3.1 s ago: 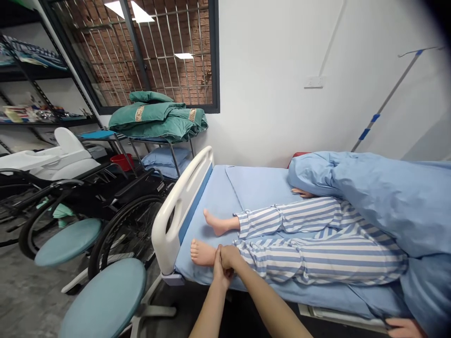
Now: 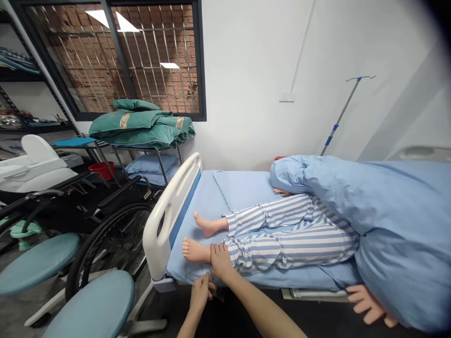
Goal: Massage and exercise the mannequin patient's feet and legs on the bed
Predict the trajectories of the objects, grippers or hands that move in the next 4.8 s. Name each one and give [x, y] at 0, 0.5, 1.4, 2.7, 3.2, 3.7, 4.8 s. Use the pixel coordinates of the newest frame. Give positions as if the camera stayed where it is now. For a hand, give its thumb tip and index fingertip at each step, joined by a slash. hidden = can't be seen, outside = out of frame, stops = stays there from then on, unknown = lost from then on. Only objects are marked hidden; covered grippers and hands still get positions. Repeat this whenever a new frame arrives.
left hand: [211, 271]/[213, 280] [208, 242]/[209, 240] unknown
right hand: [212, 265]/[212, 247] [210, 245]/[210, 235] [211, 236]/[210, 225] stops

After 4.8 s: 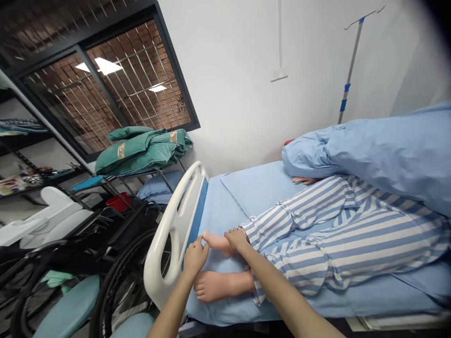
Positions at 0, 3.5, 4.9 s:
right hand: [231, 257]/[227, 239] [233, 300]/[230, 271] [233, 298]/[230, 269]

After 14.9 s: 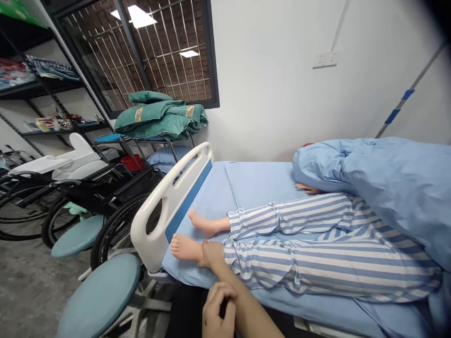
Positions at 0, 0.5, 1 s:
left hand: [229, 304]/[237, 301] [213, 325]/[222, 321] [203, 333]/[214, 335]

